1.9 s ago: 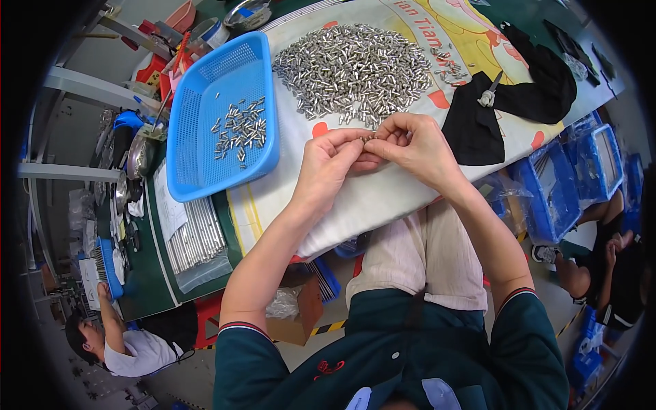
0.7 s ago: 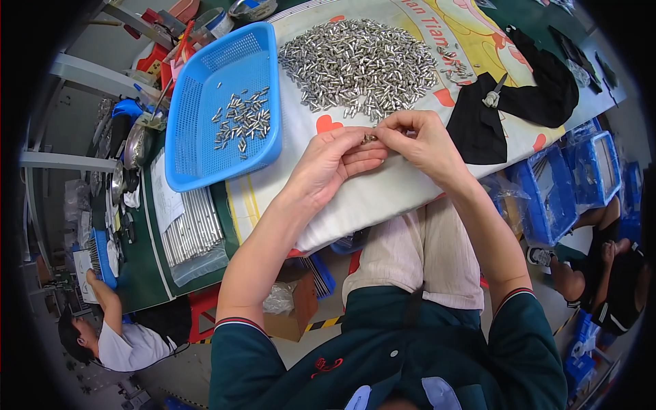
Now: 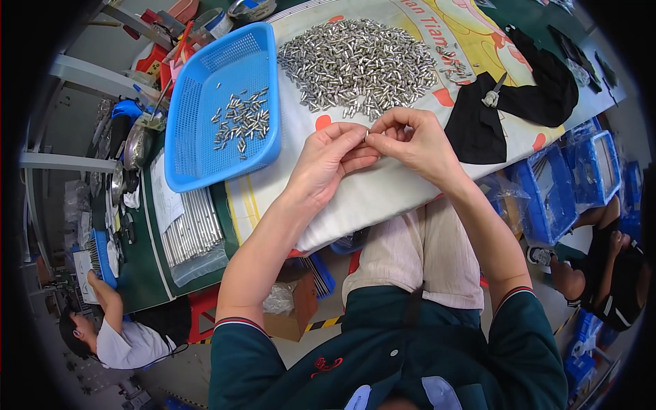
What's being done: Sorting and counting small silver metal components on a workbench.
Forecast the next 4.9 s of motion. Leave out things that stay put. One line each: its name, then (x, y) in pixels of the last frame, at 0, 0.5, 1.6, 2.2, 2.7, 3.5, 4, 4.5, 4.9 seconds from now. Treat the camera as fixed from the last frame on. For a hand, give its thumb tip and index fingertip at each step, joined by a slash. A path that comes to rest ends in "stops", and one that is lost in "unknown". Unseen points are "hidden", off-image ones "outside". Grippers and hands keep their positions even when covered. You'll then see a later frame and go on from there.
bunch of small silver metal pins: (367, 134) (369, 131) (362, 135) (352, 122) (349, 124) (356, 133) (363, 128) (365, 127) (369, 126)
left hand: (355, 128)/(362, 130) (355, 127)/(364, 129) (352, 128)/(360, 131) (341, 118)/(354, 122) (335, 113)/(361, 116) (346, 123)/(368, 127) (353, 128)/(359, 123) (361, 133)/(360, 123) (363, 134)/(360, 122)
right hand: (370, 139)/(375, 138) (375, 129)/(372, 134) (388, 122)/(389, 122) (387, 116)/(385, 110) (353, 128)/(354, 118) (362, 131)/(361, 124) (370, 131)/(371, 124) (371, 135)/(372, 129) (373, 134)/(373, 123)

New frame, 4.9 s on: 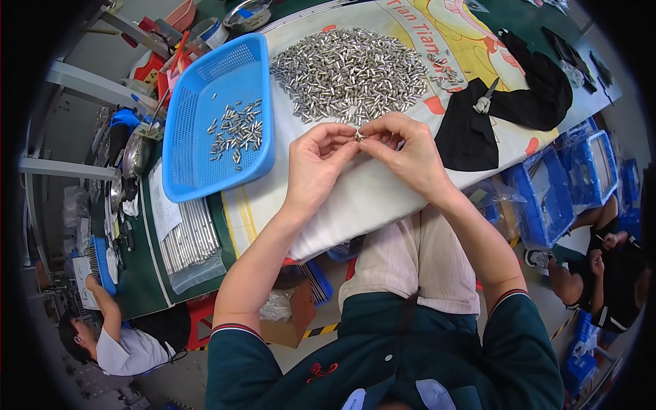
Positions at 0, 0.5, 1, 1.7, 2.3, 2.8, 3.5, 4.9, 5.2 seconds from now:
left hand: (353, 145)/(350, 132) (355, 144)/(352, 131) (354, 144)/(354, 134) (355, 149)/(352, 136) (358, 152)/(356, 141) (356, 152)/(356, 141) (205, 111)/(202, 97) (335, 154)/(339, 146) (344, 157)/(343, 147)
right hand: (363, 145)/(363, 134) (367, 140)/(365, 121) (366, 141)/(365, 119) (365, 147)/(362, 137) (369, 151)/(369, 145) (367, 151)/(369, 144) (387, 126)/(388, 123) (372, 137)/(376, 131) (376, 137)/(370, 128)

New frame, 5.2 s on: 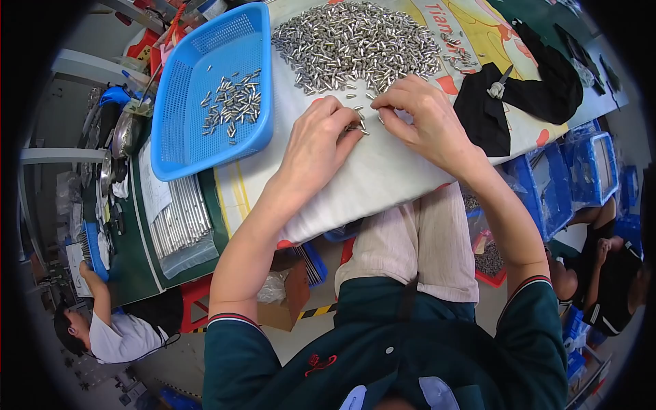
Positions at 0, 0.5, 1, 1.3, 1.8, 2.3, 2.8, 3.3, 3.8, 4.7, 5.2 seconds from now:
left hand: (349, 133)/(349, 123) (336, 131)/(349, 115) (345, 131)/(335, 123) (345, 131)/(339, 125) (337, 131)/(335, 124) (327, 135)/(330, 127) (353, 138)/(358, 129) (359, 145)/(361, 136) (351, 147)/(354, 141) (365, 119)/(368, 109) (368, 120)/(371, 108)
right hand: (386, 113)/(380, 103) (376, 124)/(372, 121) (365, 127)/(367, 121) (368, 122)/(369, 121) (392, 120)/(393, 117) (379, 133)/(379, 129) (416, 140)/(421, 138) (399, 121)/(401, 119) (402, 122)/(397, 120) (380, 127)/(379, 118) (381, 124)/(380, 114)

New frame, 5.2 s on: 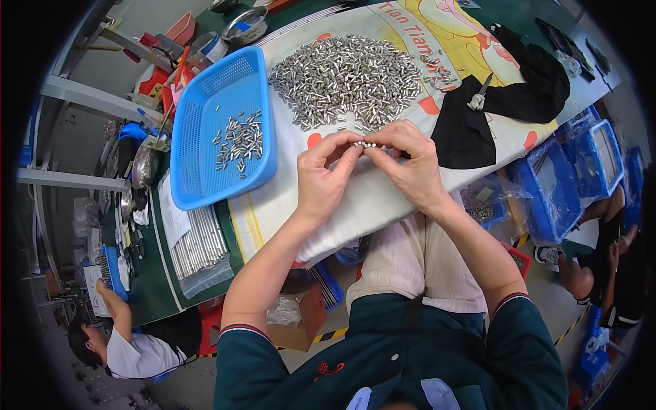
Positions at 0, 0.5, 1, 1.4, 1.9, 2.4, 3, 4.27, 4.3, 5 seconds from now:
bunch of small silver metal pins: (366, 145) (367, 143) (364, 142) (365, 148) (364, 149) (365, 151) (363, 151) (360, 156) stops
left hand: (356, 149)/(358, 137) (356, 146)/(360, 138) (354, 146)/(362, 139) (354, 149)/(361, 147) (352, 150)/(363, 148) (350, 147)/(362, 149) (346, 145)/(361, 151) stops
right hand: (368, 151)/(366, 142) (370, 149)/(369, 142) (367, 151)/(371, 145) (367, 156)/(370, 152) stops

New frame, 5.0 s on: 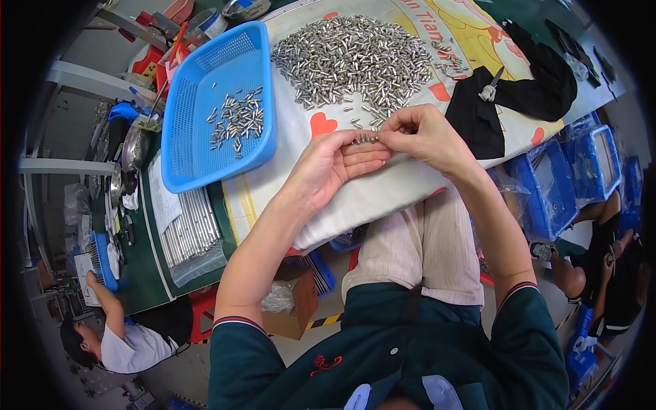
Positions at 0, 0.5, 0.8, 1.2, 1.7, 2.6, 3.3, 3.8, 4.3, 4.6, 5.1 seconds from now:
bunch of small silver metal pins: (366, 139) (367, 139) (366, 136) (358, 137) (365, 135) (361, 131) (354, 133) stops
right hand: (382, 138)/(382, 142) (385, 140)/(386, 142) (386, 139)/(386, 136) (364, 141)/(363, 132) (443, 79)/(443, 72) (369, 139)/(363, 125) (361, 136)/(357, 127) stops

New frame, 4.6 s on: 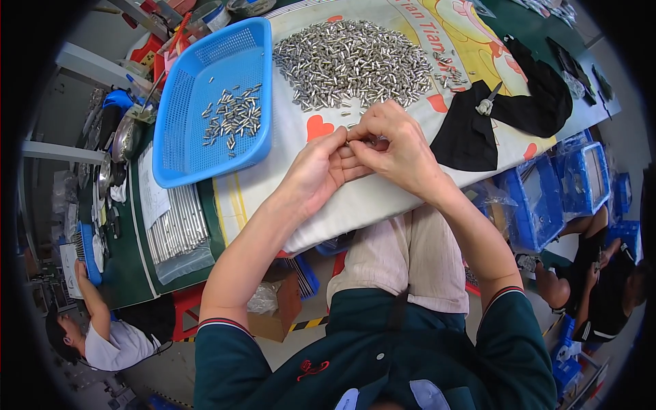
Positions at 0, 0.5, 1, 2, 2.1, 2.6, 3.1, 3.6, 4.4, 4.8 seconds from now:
left hand: (338, 127)/(367, 134) (338, 125)/(367, 135) (335, 126)/(362, 136) (338, 122)/(358, 136) (321, 113)/(337, 124) (306, 110)/(314, 96) (360, 144)/(363, 147) (364, 145)/(368, 148) (347, 141)/(340, 138) (344, 135)/(344, 133)
right hand: (358, 145)/(356, 138) (356, 144)/(355, 136) (372, 124)/(365, 121) (375, 121)/(374, 123) (391, 112)/(388, 114) (385, 141)/(384, 138) (380, 140)/(378, 134) (378, 144)/(375, 137) (387, 133)/(384, 127) (376, 141)/(379, 137)

